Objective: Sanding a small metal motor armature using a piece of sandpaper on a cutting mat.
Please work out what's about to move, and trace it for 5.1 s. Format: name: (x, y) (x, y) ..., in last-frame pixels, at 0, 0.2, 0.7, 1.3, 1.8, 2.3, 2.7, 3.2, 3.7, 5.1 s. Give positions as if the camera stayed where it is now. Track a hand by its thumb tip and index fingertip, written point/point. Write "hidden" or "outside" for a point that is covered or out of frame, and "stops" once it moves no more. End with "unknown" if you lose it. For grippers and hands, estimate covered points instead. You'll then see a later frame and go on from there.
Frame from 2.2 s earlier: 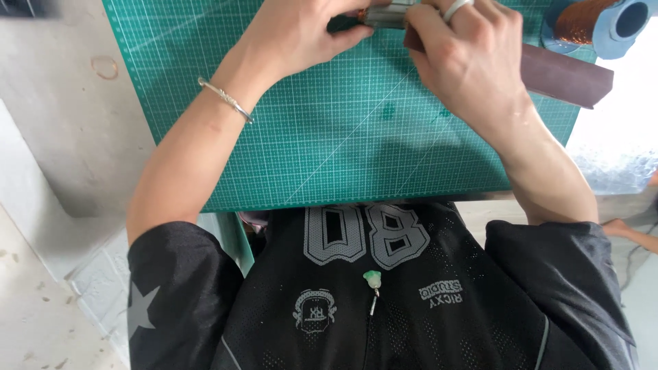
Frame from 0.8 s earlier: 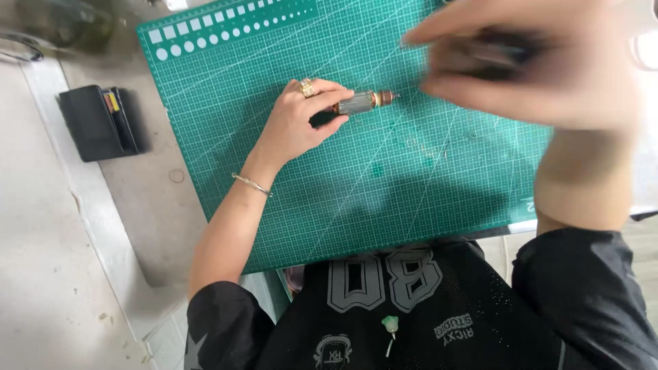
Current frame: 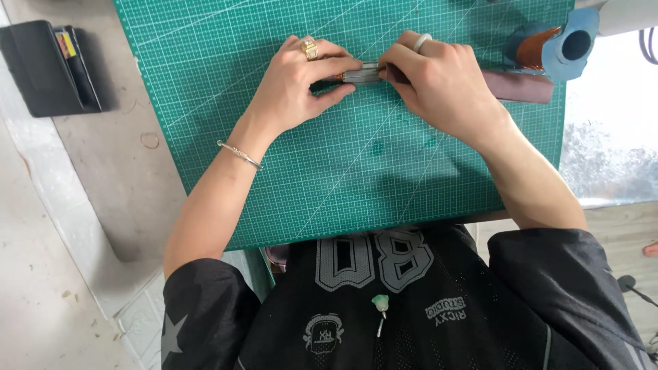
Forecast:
folded maroon sandpaper: (488, 84) (492, 86) (491, 91) (489, 87) (487, 83) (502, 88) (500, 86) (488, 82) (487, 85) (483, 91)
right hand: (389, 67)/(393, 66) (388, 64)/(392, 67) (384, 59)/(398, 83) (397, 54)/(398, 78) (400, 56)/(396, 76) (397, 72)/(402, 70) (397, 73)/(401, 71) (390, 70)/(397, 74) (391, 71)/(394, 77) (382, 77)/(389, 86)

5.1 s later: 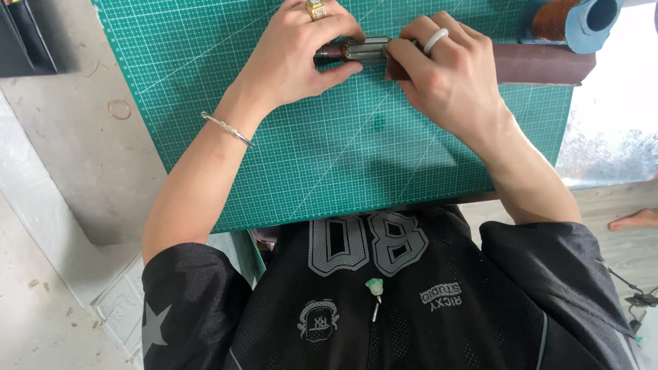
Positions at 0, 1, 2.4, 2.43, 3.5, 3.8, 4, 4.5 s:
folded maroon sandpaper: (504, 63) (506, 81) (505, 60) (503, 60) (504, 56) (509, 61) (512, 58) (504, 53)
left hand: (359, 63)/(356, 43) (360, 65)/(357, 46) (362, 74)/(356, 52) stops

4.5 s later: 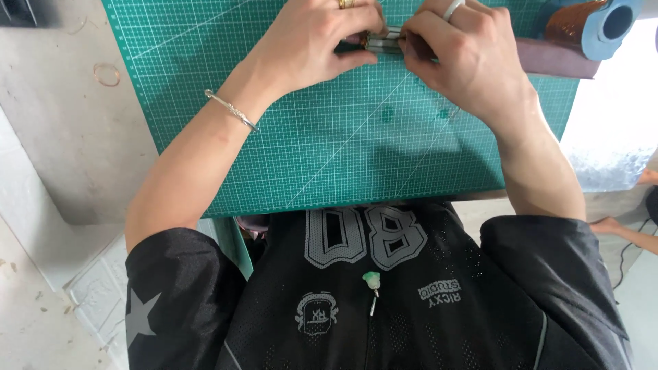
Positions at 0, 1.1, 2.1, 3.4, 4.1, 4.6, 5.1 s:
folded maroon sandpaper: (524, 54) (519, 61) (521, 67) (520, 68) (517, 71) (515, 66) (512, 71)
left hand: (376, 64)/(371, 40) (375, 67)/(377, 40) (374, 67)/(379, 41) (375, 65)/(376, 43) (371, 65)/(375, 39) (376, 66)/(385, 39) (375, 62)/(388, 38)
right hand: (409, 34)/(414, 38) (402, 38)/(413, 45) (406, 45)/(414, 49) (408, 41)/(414, 50) (403, 50)/(402, 49) (398, 38)/(406, 42) (398, 38)/(412, 45)

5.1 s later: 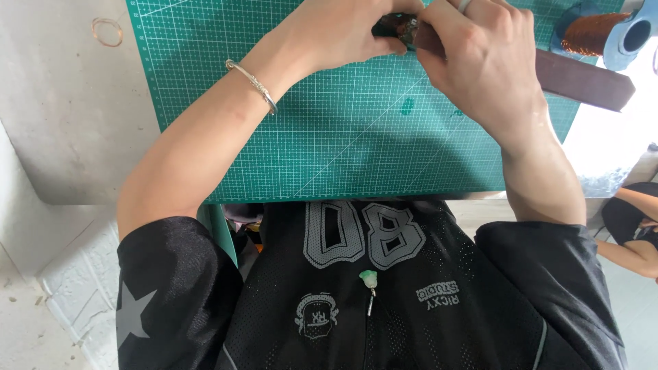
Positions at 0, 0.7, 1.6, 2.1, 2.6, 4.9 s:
folded maroon sandpaper: (545, 71) (536, 78) (527, 84) (531, 84) (527, 81) (523, 93)
left hand: (405, 50)/(423, 25) (403, 49)/(412, 34) (408, 48)/(402, 39) stops
right hand: (431, 27)/(445, 36) (431, 32)/(437, 35) (430, 26)/(433, 42) (434, 29)/(435, 45) (424, 33)/(429, 41) (424, 134)/(438, 123)

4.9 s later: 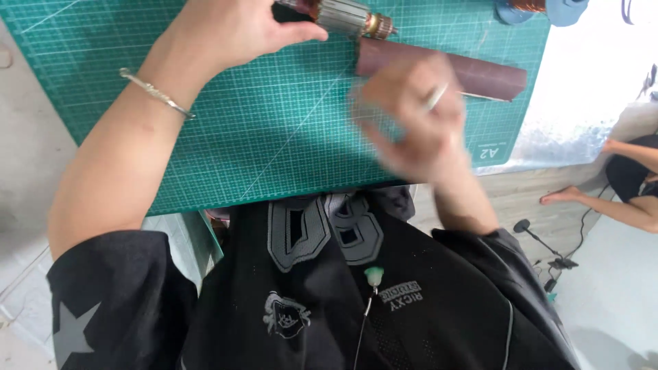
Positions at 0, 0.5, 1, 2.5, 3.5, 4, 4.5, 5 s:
folded maroon sandpaper: (442, 69) (437, 67) (476, 40) (455, 46) (494, 68) (515, 97) (516, 100) (497, 53)
right hand: (346, 125)/(354, 112) (431, 60)/(431, 43) (510, 36)/(493, 8) (429, 12)/(428, 12) (454, 29)/(471, 30) (471, 54)/(482, 52) (434, 72)/(483, 55) (422, 38)/(443, 19)

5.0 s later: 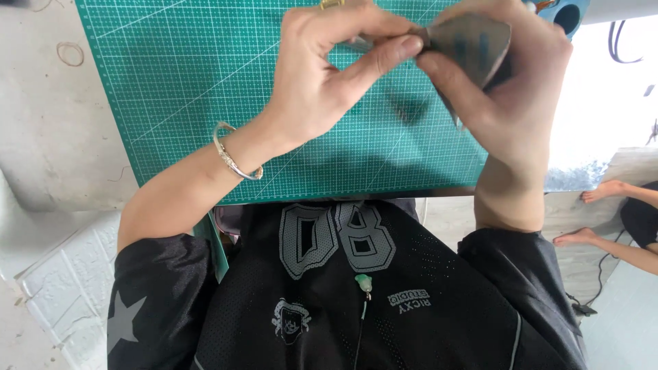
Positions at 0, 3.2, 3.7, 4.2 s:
folded maroon sandpaper: (468, 49) (492, 77) (461, 53) (457, 64)
right hand: (415, 47)/(433, 34) (409, 55)/(401, 61) (370, 42)/(374, 50) (365, 34)/(368, 44)

